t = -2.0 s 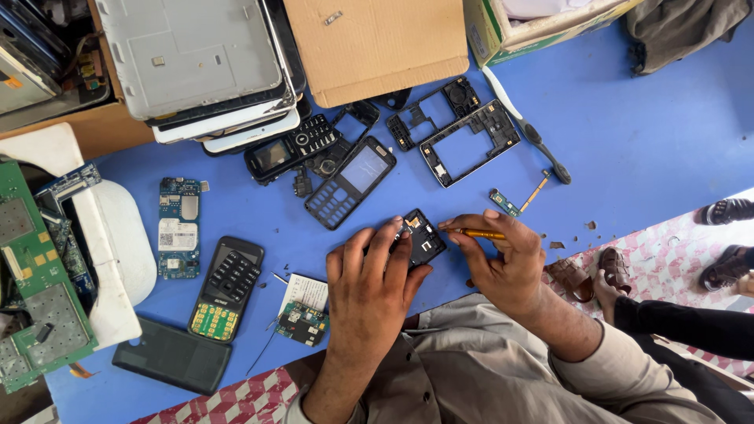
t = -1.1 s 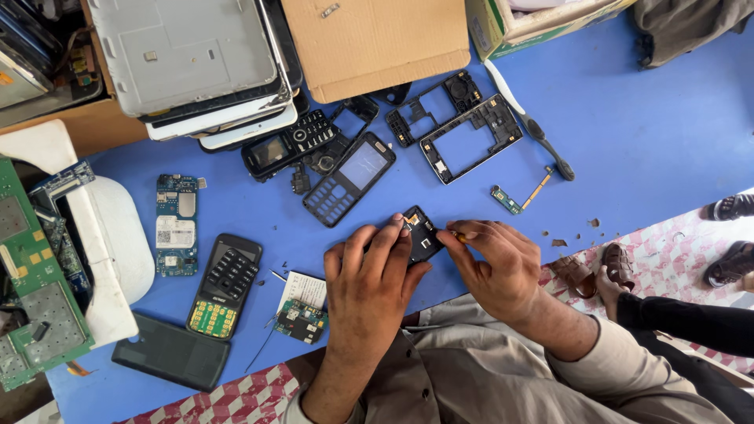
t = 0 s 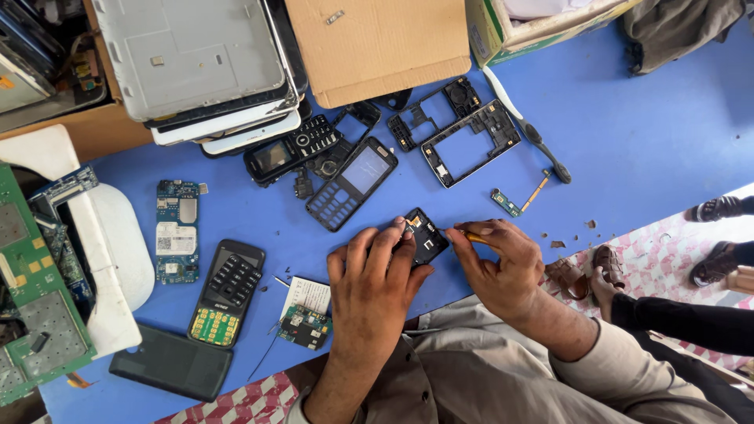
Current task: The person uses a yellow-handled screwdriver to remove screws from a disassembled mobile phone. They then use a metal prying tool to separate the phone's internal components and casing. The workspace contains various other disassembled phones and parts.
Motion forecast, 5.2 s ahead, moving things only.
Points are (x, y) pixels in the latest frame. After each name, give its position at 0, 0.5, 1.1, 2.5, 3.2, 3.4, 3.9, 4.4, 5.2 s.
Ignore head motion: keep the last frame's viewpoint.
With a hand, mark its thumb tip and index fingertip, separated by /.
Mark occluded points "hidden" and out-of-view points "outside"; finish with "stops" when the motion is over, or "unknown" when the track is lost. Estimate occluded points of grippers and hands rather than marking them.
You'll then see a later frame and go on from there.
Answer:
yellow-handled screwdriver: (474, 237) (465, 239) (495, 216) (485, 197) (489, 202) (502, 209) (496, 232) (479, 214) (488, 208)
grey and white toothbrush: (527, 127) (527, 127) (527, 127) (527, 127) (527, 127) (527, 127) (527, 127) (527, 127) (550, 129)
left hand: (431, 273)/(406, 237) (430, 274)/(405, 237) (433, 276)/(408, 239) (431, 274)/(405, 237) (430, 275)/(407, 238) (433, 272)/(408, 239) (438, 272)/(416, 245) (444, 270)/(423, 241) (446, 271)/(423, 238)
right hand: (449, 229)/(485, 229) (443, 226)/(477, 231) (475, 216)/(514, 196) (455, 206)/(489, 175) (474, 201)/(499, 175) (494, 206)/(520, 183) (509, 250)/(520, 241) (505, 238)/(499, 218) (588, 147)/(583, 130)

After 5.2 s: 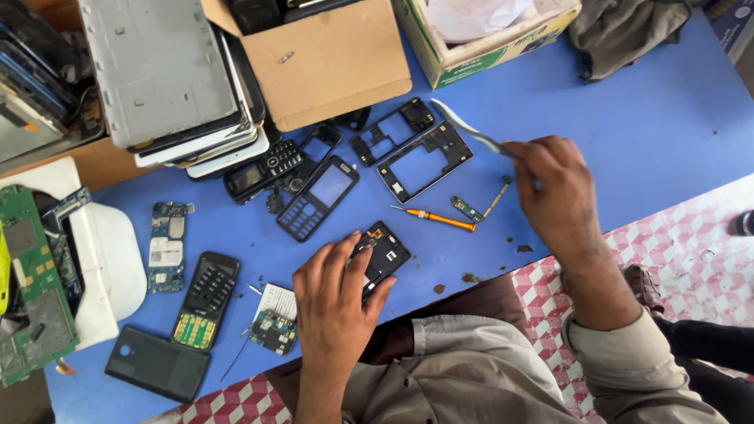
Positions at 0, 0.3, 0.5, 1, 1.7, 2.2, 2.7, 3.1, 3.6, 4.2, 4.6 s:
grey and white toothbrush: (492, 145) (518, 144) (520, 196) (547, 206) (555, 143) (553, 119) (566, 127) (621, 198) (464, 261) (416, 263) (415, 258)
opened black smartphone body: (377, 257) (374, 258) (366, 261) (364, 258) (355, 274) (355, 274) (355, 274) (359, 272) (392, 265) stops
left hand: (394, 281)/(366, 250) (388, 282)/(359, 245) (381, 281)/(352, 246) (379, 288)/(348, 257) (241, 326)/(218, 316) (230, 308)/(227, 292) (241, 292)/(237, 283) (375, 311)/(349, 280) (401, 288)/(378, 250) (402, 288)/(380, 256) (402, 291)/(383, 256)
right hand: (518, 157)/(507, 142) (537, 169)/(530, 146) (551, 237)/(535, 232) (605, 273)/(578, 244) (583, 208)/(578, 187) (569, 179)/(572, 165) (573, 175)/(579, 161) (610, 195)/(630, 176) (466, 275)/(465, 233) (446, 291)/(415, 255) (447, 288)/(414, 257)

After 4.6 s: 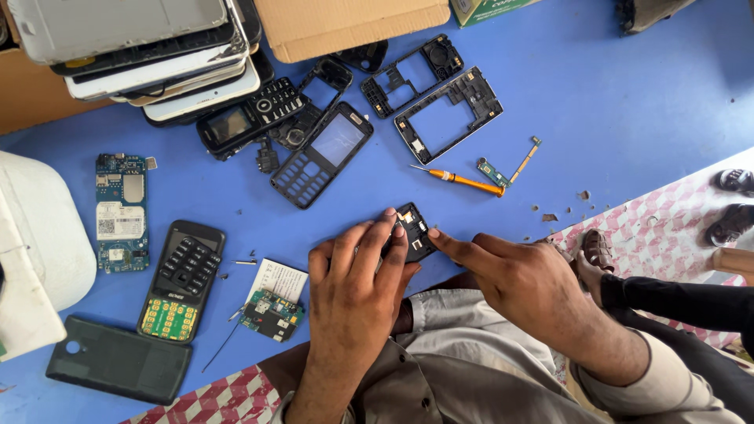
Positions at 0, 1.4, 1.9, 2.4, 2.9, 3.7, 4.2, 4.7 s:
grey and white toothbrush: (424, 231) (424, 223) (426, 225) (421, 225) (417, 225) (422, 217) (419, 216) (432, 227)
left hand: (417, 270)/(396, 230) (416, 270)/(398, 231) (415, 269)/(397, 230) (418, 269)/(392, 221) (423, 266)/(387, 213) (419, 273)/(403, 231) stops
right hand: (466, 266)/(434, 232) (461, 263)/(435, 214) (458, 261)/(434, 213) (449, 242)/(432, 200) (434, 255)/(421, 223) (447, 247)/(432, 212) (441, 245)/(426, 212) (454, 258)/(441, 225)

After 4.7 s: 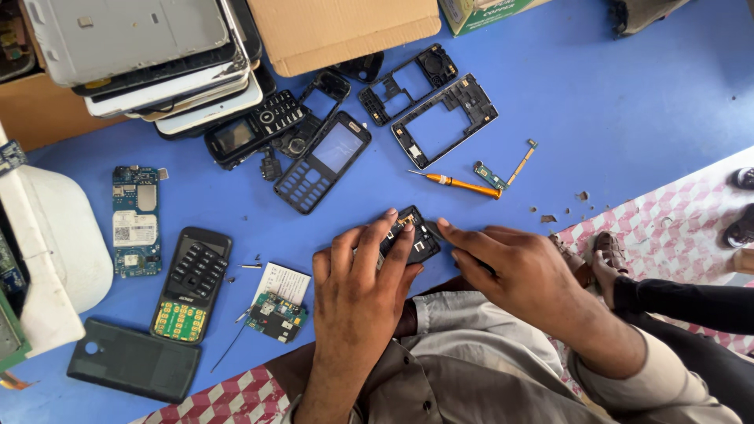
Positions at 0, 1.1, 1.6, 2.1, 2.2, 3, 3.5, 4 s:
grey and white toothbrush: (434, 227) (422, 260) (408, 259) (401, 269) (425, 221) (401, 270) (406, 253) (438, 283)
opened black smartphone body: (406, 240) (383, 261) (386, 254) stops
left hand: (420, 272)/(405, 230) (382, 307)/(354, 281) (392, 293)/(369, 265) (391, 290)/(369, 261) (391, 291)/(370, 263) (391, 289)/(361, 256) (394, 287)/(348, 250) (393, 289)/(356, 248)
right hand: (457, 257)/(442, 225) (452, 301)/(438, 264) (439, 290)/(413, 259) (443, 303)/(415, 272) (460, 263)/(439, 227) (442, 305)/(411, 271) (443, 292)/(422, 256) (469, 310)/(442, 282)

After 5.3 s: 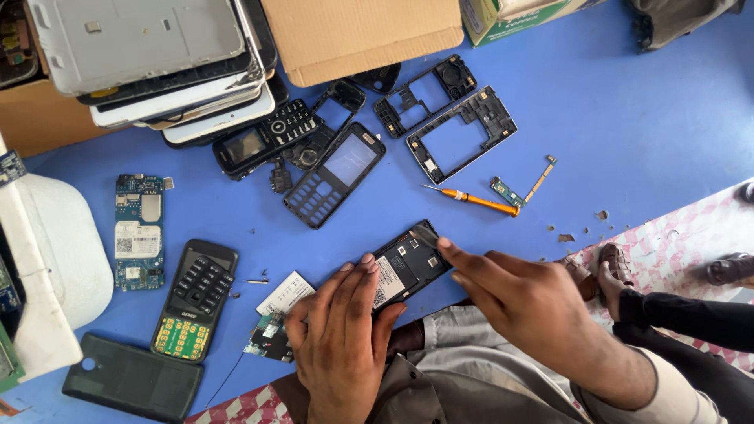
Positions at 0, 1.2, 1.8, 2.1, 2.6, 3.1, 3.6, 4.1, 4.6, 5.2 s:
grey and white toothbrush: (432, 239) (427, 286) (418, 306) (425, 275) (424, 296) (418, 306) (480, 318) (446, 318) (447, 333) (474, 305)
opened black smartphone body: (397, 267) (398, 266) (400, 271) (401, 267) (402, 274) (401, 267) (408, 270) (412, 278) (411, 273) (410, 268)
left hand: (402, 305)/(369, 268) (401, 302)/(367, 264) (402, 306)/(369, 267) (405, 305)/(370, 268) (398, 313)/(371, 265) (399, 314)/(372, 270) (414, 327)/(364, 286) (407, 331)/(365, 295) (405, 328)/(363, 290) (407, 322)/(368, 291)
right hand: (457, 278)/(443, 242) (465, 323)/(444, 288) (454, 336)/(433, 305) (456, 314)/(437, 282) (452, 337)/(438, 298) (448, 343)/(436, 311) (487, 343)/(476, 299) (475, 344)/(460, 311) (468, 354)/(466, 318) (488, 334)/(493, 313)

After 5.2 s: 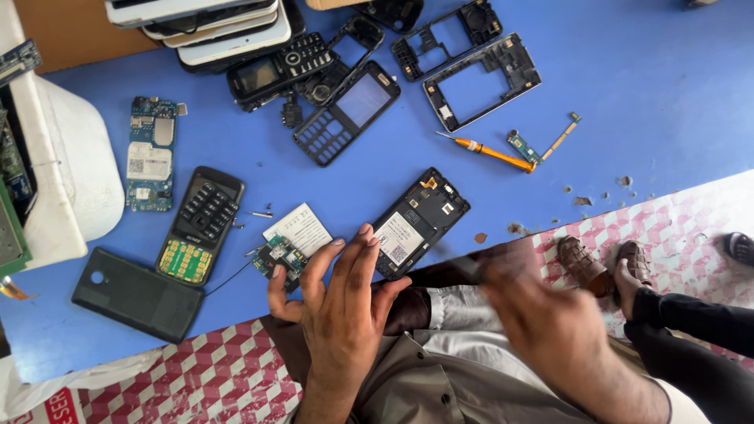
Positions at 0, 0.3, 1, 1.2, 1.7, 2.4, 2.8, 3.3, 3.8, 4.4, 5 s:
grey and white toothbrush: (476, 271) (476, 267) (490, 241) (504, 278) (485, 253) (396, 284) (409, 270) (435, 287) (461, 261) (580, 301) hidden
left hand: (407, 277)/(371, 241) (407, 276)/(372, 241) (405, 273)/(369, 238) (404, 274)/(373, 239) (407, 277)/(372, 243) (405, 278)/(367, 236) (410, 276)/(361, 233) (404, 278)/(361, 235) (409, 282)/(369, 243) (220, 356)/(188, 343) (264, 314)/(259, 303)
right hand: (487, 299)/(494, 280) (495, 293)/(497, 267) (503, 263)/(508, 231) (509, 292)/(517, 270) (493, 281)/(505, 260) (470, 320)/(409, 281) (490, 307)/(429, 268) (503, 319)/(442, 281) (524, 297)/(497, 273) (558, 265)/(546, 250) (505, 283)/(471, 267)

